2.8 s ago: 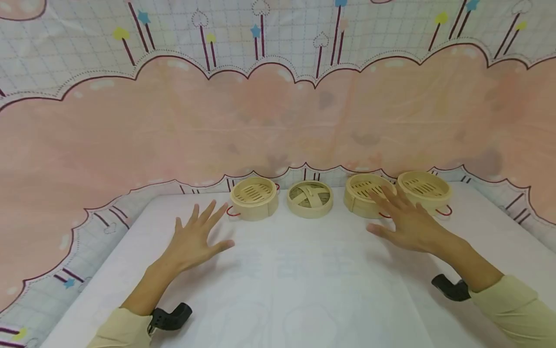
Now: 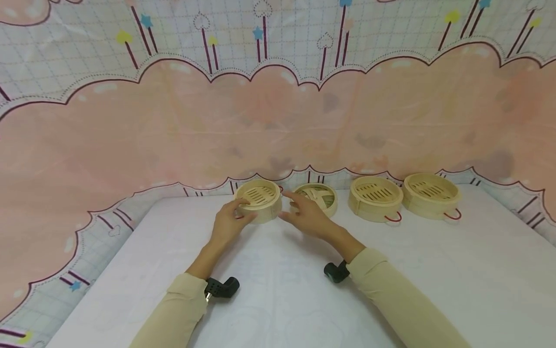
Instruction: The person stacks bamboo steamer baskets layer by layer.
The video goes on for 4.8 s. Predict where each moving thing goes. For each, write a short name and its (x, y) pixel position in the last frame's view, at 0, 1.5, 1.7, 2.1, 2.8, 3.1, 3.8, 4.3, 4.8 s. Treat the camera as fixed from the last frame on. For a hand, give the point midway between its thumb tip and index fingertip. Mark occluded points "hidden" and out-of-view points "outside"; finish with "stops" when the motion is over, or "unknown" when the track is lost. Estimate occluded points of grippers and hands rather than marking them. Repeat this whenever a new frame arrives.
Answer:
bamboo steamer basket with red handles: (259, 200) (257, 207) (258, 209) (260, 213) (269, 225) (273, 229) (288, 244) (293, 254) (294, 254)
left hand: (246, 208) (240, 216) (241, 219) (241, 223) (248, 234) (251, 240) (263, 252) (268, 262) (270, 262)
right hand: (275, 203) (268, 206) (270, 208) (273, 214) (282, 226) (287, 232) (304, 244) (309, 257) (311, 257)

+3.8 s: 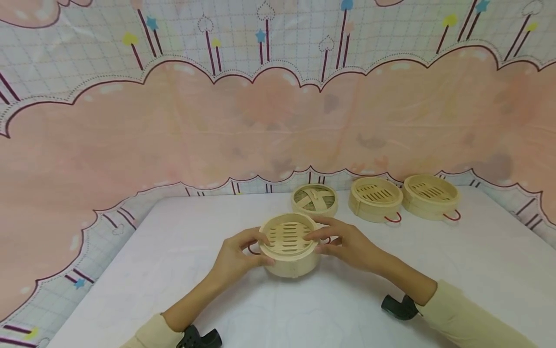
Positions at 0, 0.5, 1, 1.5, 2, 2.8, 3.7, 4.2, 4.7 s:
bamboo steamer basket with red handles: (289, 244) (294, 254) (296, 256) stops
left hand: (265, 251) (269, 261) (271, 261) (270, 258) stops
right hand: (305, 244) (309, 256) (311, 256) (311, 251) (341, 221) (377, 205) (373, 206) (372, 205) (374, 199)

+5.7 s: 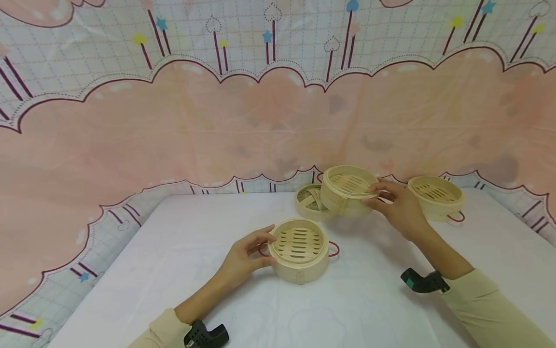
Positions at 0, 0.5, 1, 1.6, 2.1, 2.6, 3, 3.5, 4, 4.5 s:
bamboo steamer basket with red handles: (350, 189) (332, 194) (315, 204) (311, 214) (308, 219) (305, 223) (301, 227) (298, 231) stops
left hand: (270, 250) (270, 252) (269, 251) (268, 244) (264, 242) (262, 238) (263, 237) (266, 242) stops
right hand: (360, 196) (346, 199) (331, 207) (329, 216) (326, 220) (324, 223) (321, 226) (319, 230) stops

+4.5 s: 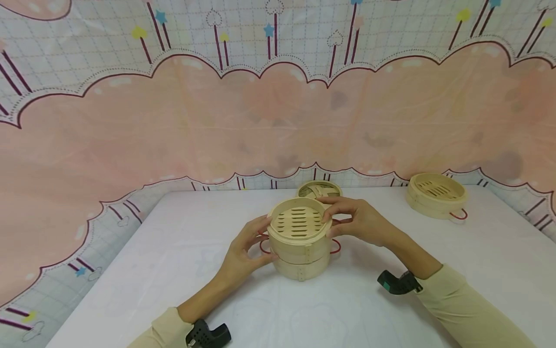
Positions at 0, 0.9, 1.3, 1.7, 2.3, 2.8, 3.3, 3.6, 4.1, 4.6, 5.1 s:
right hand: (320, 229) (320, 219) (322, 222) (322, 224) (322, 225) (321, 226) (321, 225) (321, 225) (337, 206) (362, 189) (400, 176)

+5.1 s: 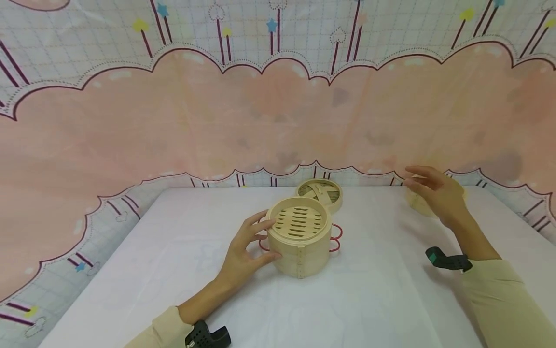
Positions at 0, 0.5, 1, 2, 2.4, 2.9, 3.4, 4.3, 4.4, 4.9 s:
bamboo steamer basket with red handles: (436, 195) (436, 195) (436, 195) (434, 194) (434, 195) (433, 194) (432, 193) (420, 181) (419, 179) (412, 166)
right hand: (401, 174) (426, 178) (439, 186) (440, 196) (440, 197) (439, 201) (439, 199) (429, 186) (428, 184) (421, 173)

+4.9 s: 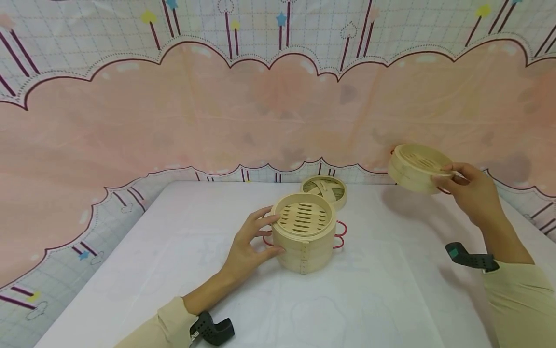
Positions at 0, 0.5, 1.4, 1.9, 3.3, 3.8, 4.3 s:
bamboo steamer basket with red handles: (420, 168) (410, 164) (398, 166) (392, 163) (373, 168) (365, 170) (355, 176)
right hand: (429, 174) (423, 170) (412, 172) (408, 169) (388, 175) (381, 177) (371, 183)

